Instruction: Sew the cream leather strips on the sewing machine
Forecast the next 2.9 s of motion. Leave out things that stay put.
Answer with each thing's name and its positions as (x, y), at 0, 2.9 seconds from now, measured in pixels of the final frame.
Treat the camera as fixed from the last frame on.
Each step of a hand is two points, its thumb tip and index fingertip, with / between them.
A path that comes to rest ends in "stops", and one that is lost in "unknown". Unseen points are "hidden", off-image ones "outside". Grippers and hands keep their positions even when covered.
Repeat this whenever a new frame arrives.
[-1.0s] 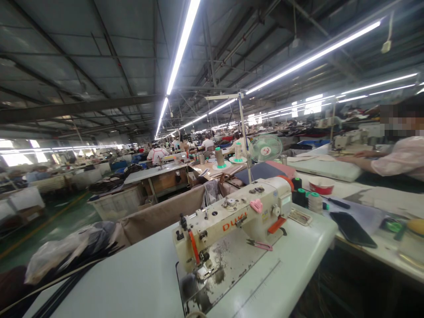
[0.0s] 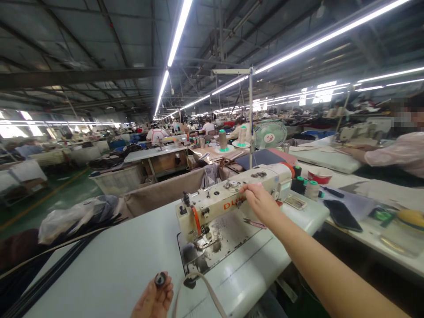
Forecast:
right hand: (247, 190)/(240, 193) (200, 301)/(211, 306)

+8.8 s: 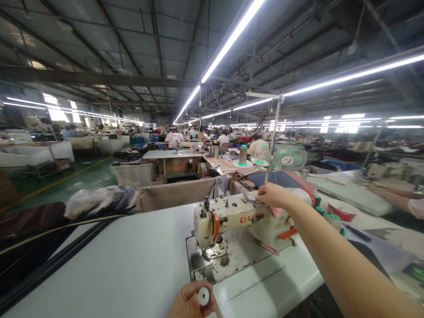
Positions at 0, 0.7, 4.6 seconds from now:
round silver bobbin: (203, 296) (216, 292) hidden
cream sewing thread: (244, 225) (244, 233) (247, 246)
left hand: (194, 292)/(206, 285) (209, 288)/(220, 285) unknown
right hand: (255, 197)/(260, 198) (248, 196)/(250, 193) (261, 235)/(260, 237)

